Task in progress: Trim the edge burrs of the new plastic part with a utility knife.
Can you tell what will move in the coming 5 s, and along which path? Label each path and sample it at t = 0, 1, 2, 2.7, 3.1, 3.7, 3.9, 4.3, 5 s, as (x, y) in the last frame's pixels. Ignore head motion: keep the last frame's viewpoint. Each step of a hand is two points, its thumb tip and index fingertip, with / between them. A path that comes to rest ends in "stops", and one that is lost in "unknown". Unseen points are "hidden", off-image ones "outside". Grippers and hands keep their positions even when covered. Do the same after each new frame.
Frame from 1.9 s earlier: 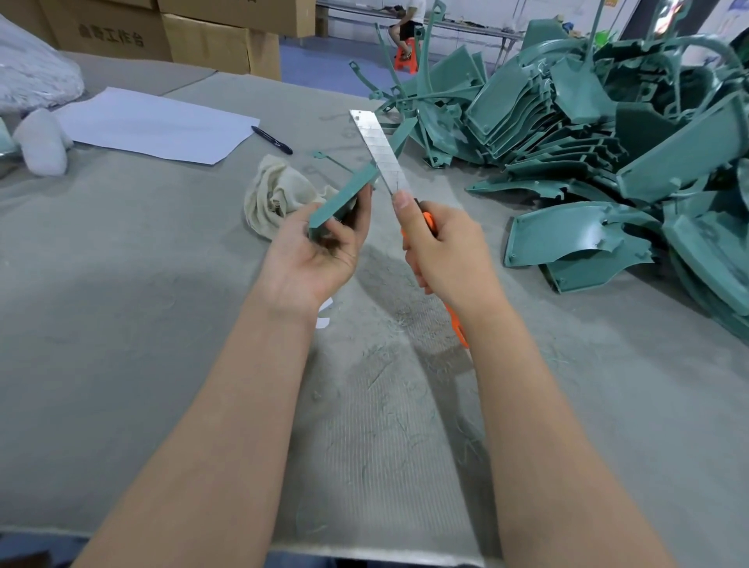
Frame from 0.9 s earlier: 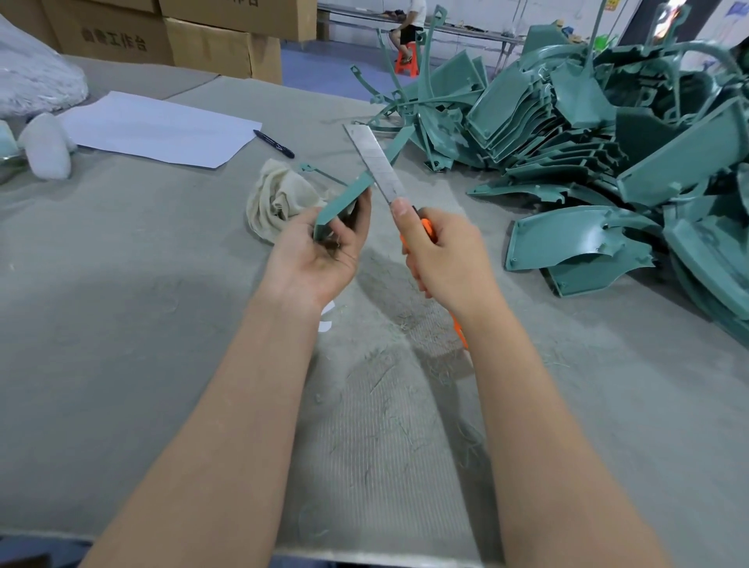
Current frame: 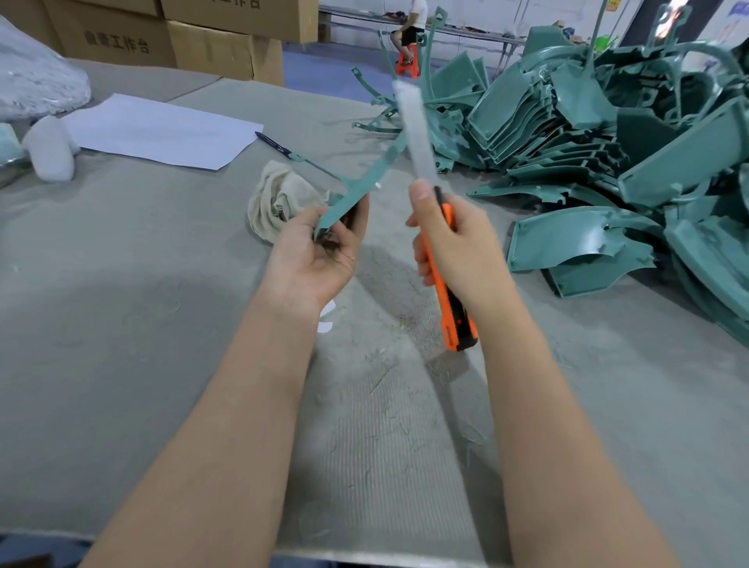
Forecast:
green plastic part: (363, 187) (346, 196) (369, 194) (391, 226) (385, 239) (385, 238) (383, 238) (382, 222) (377, 201)
orange utility knife: (442, 217) (454, 205) (455, 226) (529, 217) (545, 215) (535, 217) (534, 215) (483, 226) (425, 231)
left hand: (346, 206)/(352, 191) (335, 215)/(339, 208) (407, 188)/(409, 193) (334, 227)/(349, 225) (324, 237)/(339, 233) (319, 238)/(332, 232) (318, 238)/(331, 233) (321, 231)/(346, 226) (328, 220)/(349, 214)
right hand: (409, 183)/(411, 231) (405, 196)/(417, 213) (417, 217)/(420, 225) (548, 172)/(524, 228) (568, 171)/(540, 230) (558, 175)/(529, 226) (556, 175)/(523, 225) (488, 185)/(489, 236) (417, 196)/(431, 249)

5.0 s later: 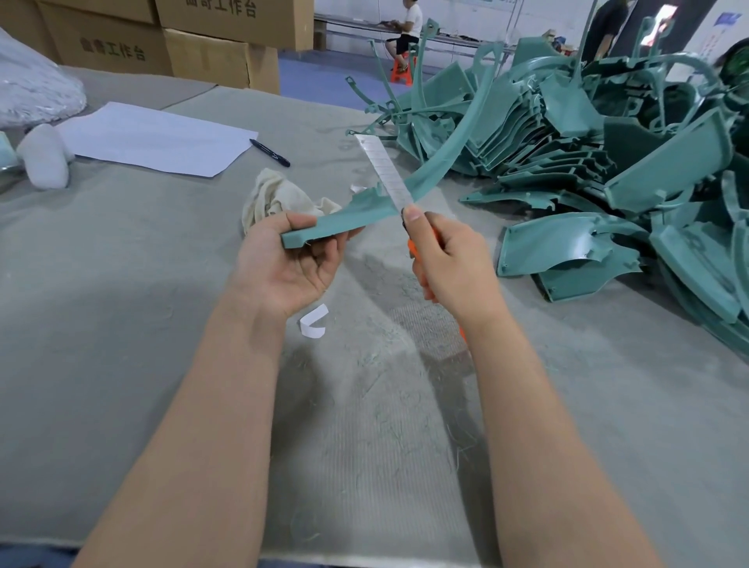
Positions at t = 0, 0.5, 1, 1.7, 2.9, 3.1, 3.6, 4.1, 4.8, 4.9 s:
green plastic part: (369, 208) (357, 193) (356, 185) (347, 183) (358, 192) (332, 195) (382, 222) (375, 222) (380, 219) (381, 220)
orange utility knife: (415, 238) (366, 256) (435, 231) (403, 244) (336, 279) (399, 232) (448, 240) (435, 263) (437, 245) (436, 247)
left hand: (321, 227)/(341, 221) (310, 216)/(328, 205) (315, 211)/(334, 201) (305, 204)/(339, 192) (327, 217)/(355, 208) (330, 208)/(332, 198) (372, 244)/(376, 228) (373, 218)/(380, 202) (378, 222)/(387, 204) (378, 221)/(388, 205)
right hand: (407, 203)/(421, 255) (338, 233)/(367, 279) (439, 188)/(433, 242) (396, 203)/(411, 257) (307, 255)/(341, 297) (396, 185)/(379, 241) (449, 196)/(431, 230) (424, 215)/(413, 262) (425, 195)/(416, 245) (425, 199)/(418, 248)

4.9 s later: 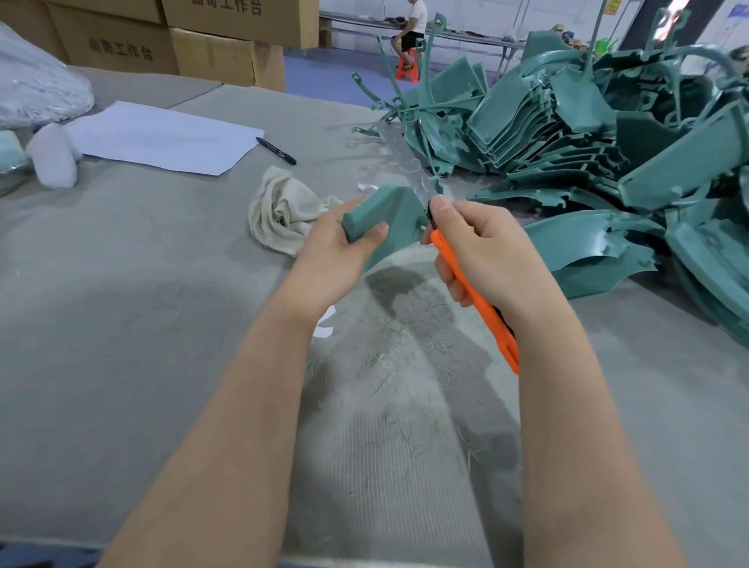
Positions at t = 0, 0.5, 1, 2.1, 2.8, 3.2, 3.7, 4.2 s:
green plastic part: (390, 218) (402, 205) (375, 191) (382, 216) (398, 216) (379, 221) (397, 210) (395, 207)
orange utility knife: (446, 246) (398, 266) (450, 224) (425, 254) (392, 275) (422, 251) (391, 251) (397, 248)
left hand: (386, 220)/(397, 203) (375, 232)/(391, 226) (363, 202)/(378, 181) (355, 243)/(385, 207) (358, 241)/(384, 220) (358, 246)/(391, 214) (365, 238)/(389, 211) (362, 233)/(387, 207)
right hand: (435, 196)/(427, 247) (379, 224)/(392, 272) (421, 214)/(426, 222) (422, 215)/(420, 256) (373, 234)/(377, 279) (412, 212)/(417, 257) (367, 232)/(390, 269) (371, 228)/(396, 263)

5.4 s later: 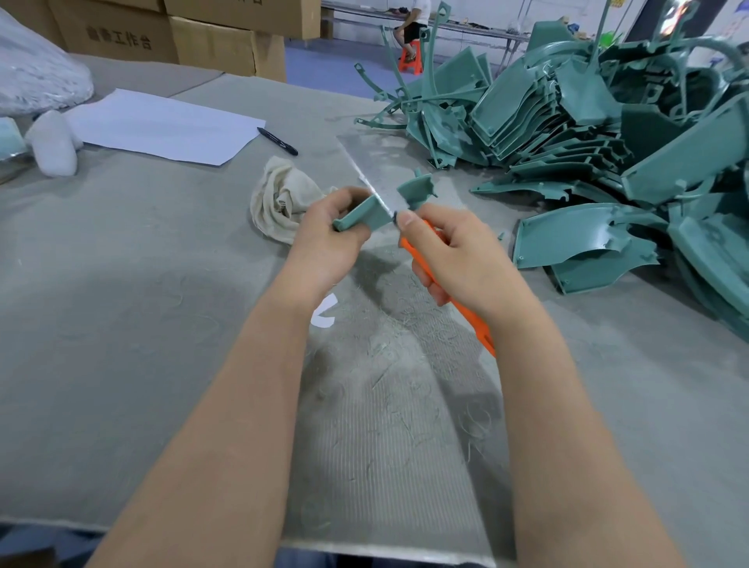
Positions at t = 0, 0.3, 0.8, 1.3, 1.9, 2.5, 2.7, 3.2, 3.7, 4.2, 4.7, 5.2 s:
green plastic part: (374, 211) (400, 197) (376, 207) (374, 209) (391, 201) (374, 181) (373, 182) (371, 189) (364, 190) (358, 206) (322, 194) (361, 198)
orange utility knife: (413, 244) (401, 245) (417, 233) (416, 229) (383, 251) (409, 234) (403, 240) (377, 256) (500, 231) (505, 263) (458, 283) (532, 212)
left hand: (364, 228)/(385, 205) (365, 226)/(386, 204) (362, 230)/(387, 205) (364, 226)/(387, 204) (361, 226)/(377, 204) (337, 214)/(357, 195) (338, 212)/(354, 193) (358, 218)/(367, 202) (354, 198)/(351, 187) (353, 204)/(342, 191) (303, 190)/(299, 192) (308, 209)/(309, 202)
right hand: (396, 213)/(402, 252) (383, 217)/(394, 256) (403, 205)/(412, 243) (396, 201)/(413, 241) (355, 237)/(365, 270) (387, 210)/(399, 247) (381, 216)/(397, 256) (352, 239)/(366, 272) (493, 195)/(478, 231) (493, 236)/(495, 241) (432, 262)/(439, 271) (507, 175)/(512, 210)

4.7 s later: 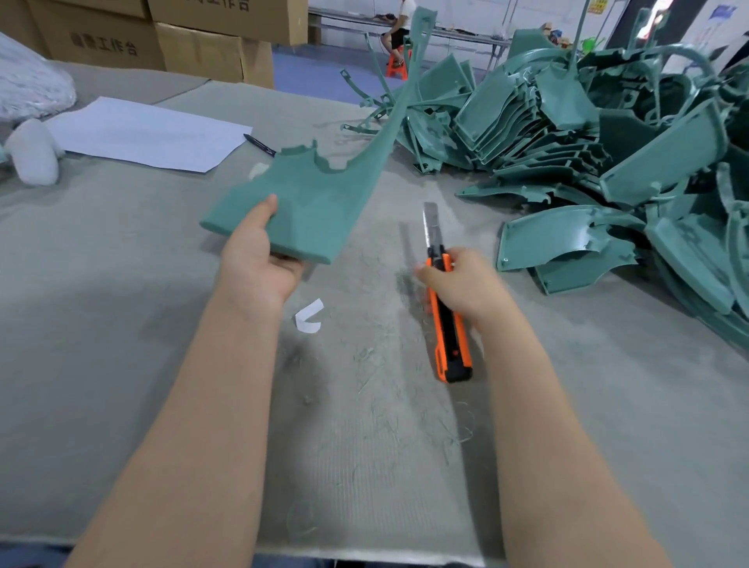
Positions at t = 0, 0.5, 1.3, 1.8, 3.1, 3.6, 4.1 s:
green plastic part: (307, 201) (346, 204) (359, 235) (353, 234) stops
orange utility knife: (444, 287) (513, 216) (530, 209) (522, 212) (522, 209) (521, 212) (549, 222)
left hand: (288, 198)/(284, 199) (293, 216)/(294, 209) (313, 222)/(315, 214) (301, 218)/(306, 211) stops
right hand: (418, 266)/(425, 275) (487, 181)/(493, 215) (487, 199)/(480, 212) (483, 219)/(478, 214) (478, 206)/(471, 203) (478, 214)/(473, 216) (511, 227)/(515, 230)

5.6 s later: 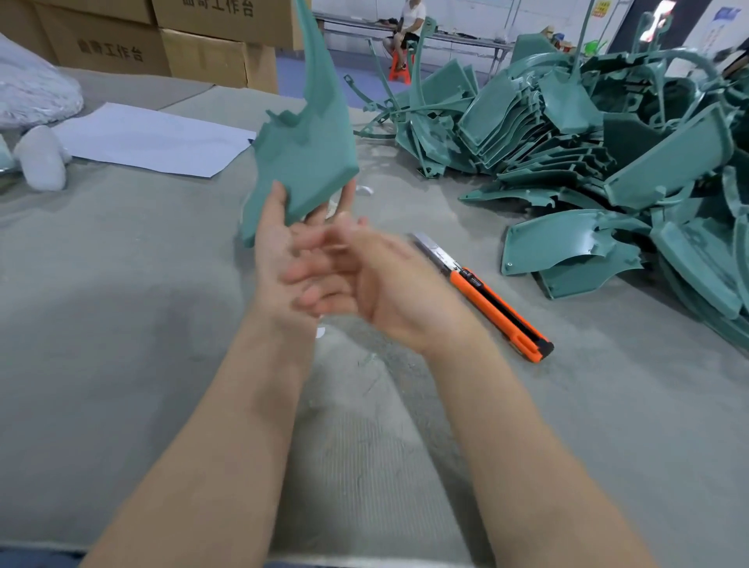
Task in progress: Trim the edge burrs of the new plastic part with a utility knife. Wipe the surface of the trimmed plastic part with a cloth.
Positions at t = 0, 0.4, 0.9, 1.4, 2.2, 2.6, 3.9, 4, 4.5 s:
green plastic part: (304, 158) (325, 156) (325, 230) (320, 254) (320, 254) (320, 254) (328, 184) (321, 172) (440, 185)
orange utility knife: (482, 295) (482, 295) (469, 278) (418, 244) (423, 260) (472, 279) hidden hidden hidden
left hand: (284, 182)/(333, 176) (301, 175)/(348, 180) (306, 217)/(278, 204) (396, 217)/(392, 226) (207, 200)/(231, 208) (246, 213)/(207, 210) (333, 194)/(317, 176) (334, 190)/(314, 170) (276, 218)/(276, 209)
right hand: (334, 216)/(307, 238) (362, 215)/(341, 235) (463, 290)/(480, 297) (408, 266)/(418, 240) (417, 280)/(423, 257) (454, 277)/(479, 294) (431, 183)/(416, 188) (440, 184)/(430, 196) (459, 195)/(457, 193)

